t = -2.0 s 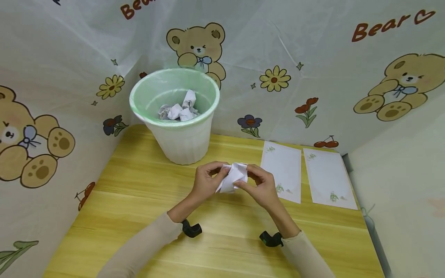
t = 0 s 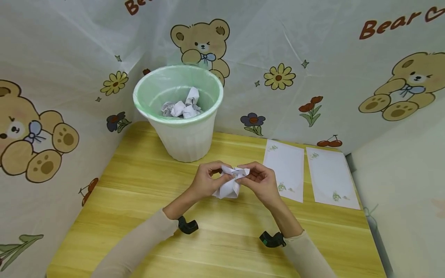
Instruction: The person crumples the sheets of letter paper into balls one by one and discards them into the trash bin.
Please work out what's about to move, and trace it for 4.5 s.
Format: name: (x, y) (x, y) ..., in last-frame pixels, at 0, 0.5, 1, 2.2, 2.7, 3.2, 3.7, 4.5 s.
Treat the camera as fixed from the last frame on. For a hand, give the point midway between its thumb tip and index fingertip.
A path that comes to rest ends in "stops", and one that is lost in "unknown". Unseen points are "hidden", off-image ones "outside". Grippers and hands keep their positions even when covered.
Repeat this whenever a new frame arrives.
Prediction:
white letter paper: (231, 181) (233, 181) (231, 183) (234, 180) (237, 176) (237, 174) (236, 176) (236, 179)
right hand: (242, 176) (244, 174) (244, 178) (239, 177) (243, 177) (245, 177) (244, 176) (248, 183)

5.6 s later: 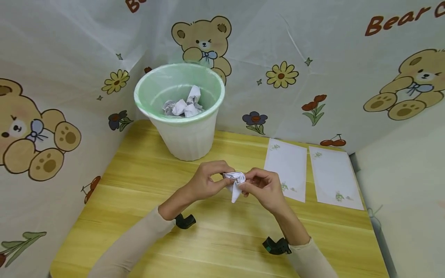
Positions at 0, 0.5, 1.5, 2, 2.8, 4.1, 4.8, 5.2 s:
white letter paper: (235, 184) (235, 185) (239, 185) (237, 183) (241, 188) (234, 181) (235, 184) (243, 177)
right hand: (244, 185) (244, 185) (247, 184) (246, 182) (250, 185) (246, 179) (245, 181) (255, 175)

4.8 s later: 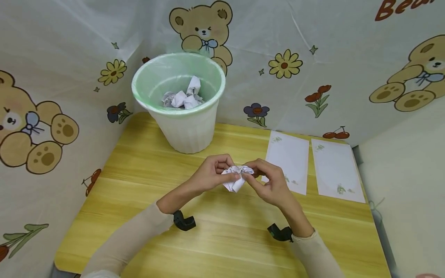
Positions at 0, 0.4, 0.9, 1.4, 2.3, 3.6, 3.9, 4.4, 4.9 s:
white letter paper: (236, 177) (244, 170) (241, 178) (235, 176) (239, 172) (239, 172) (238, 168) (232, 165) (227, 166)
left hand: (240, 176) (237, 165) (243, 173) (239, 171) (238, 171) (242, 175) (241, 172) (235, 168) (230, 167)
right hand: (246, 174) (257, 168) (250, 176) (243, 173) (241, 174) (247, 176) (247, 172) (242, 168) (244, 149)

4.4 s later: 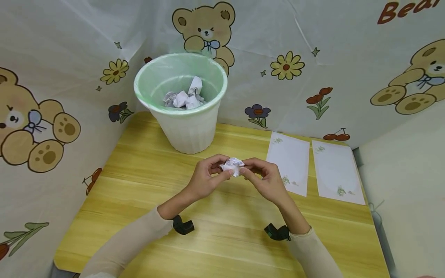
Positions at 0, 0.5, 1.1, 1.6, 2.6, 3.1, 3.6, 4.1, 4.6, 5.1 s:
white letter paper: (233, 166) (228, 166) (229, 167) (228, 168) (227, 169) (226, 169) (222, 163) (210, 143) (200, 106) (192, 77)
left hand: (236, 169) (231, 168) (231, 169) (231, 170) (230, 171) (228, 171) (224, 165) (210, 144) (202, 107) (194, 76)
right hand: (243, 169) (245, 150) (243, 127) (242, 107) (228, 76) stops

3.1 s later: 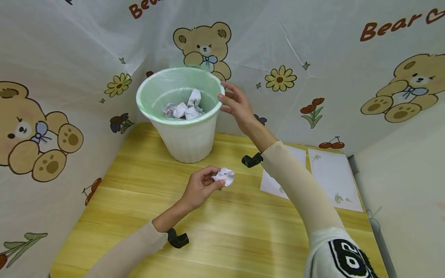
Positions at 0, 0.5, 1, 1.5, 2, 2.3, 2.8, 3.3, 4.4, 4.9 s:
white letter paper: (225, 177) (220, 171) (208, 151) (199, 116) (192, 89) (189, 86) (184, 81) (176, 101) stops
left hand: (227, 178) (223, 173) (209, 152) (201, 117) (193, 89) (190, 86) (186, 83) (183, 79) (180, 86) (179, 112)
right hand: (224, 88) (224, 88) (223, 88) (223, 88) (224, 88) (224, 88) (224, 88) (224, 88) (241, 100) (268, 133)

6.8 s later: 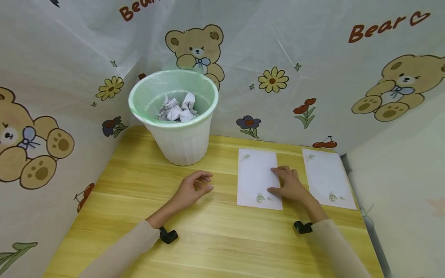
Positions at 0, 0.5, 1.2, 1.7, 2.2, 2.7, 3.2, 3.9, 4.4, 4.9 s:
white letter paper: (259, 178) (238, 187) (237, 188) (237, 184) (238, 186) (240, 176) (238, 177) (235, 178) (238, 181) (237, 194)
left hand: (215, 183) (223, 188) (224, 188) (224, 186) (224, 188) (223, 177) (220, 170) (220, 166) (222, 172) (236, 181)
right hand: (273, 180) (252, 190) (255, 188) (254, 188) (256, 189) (259, 179) (262, 171) (261, 173) (262, 176) (251, 179)

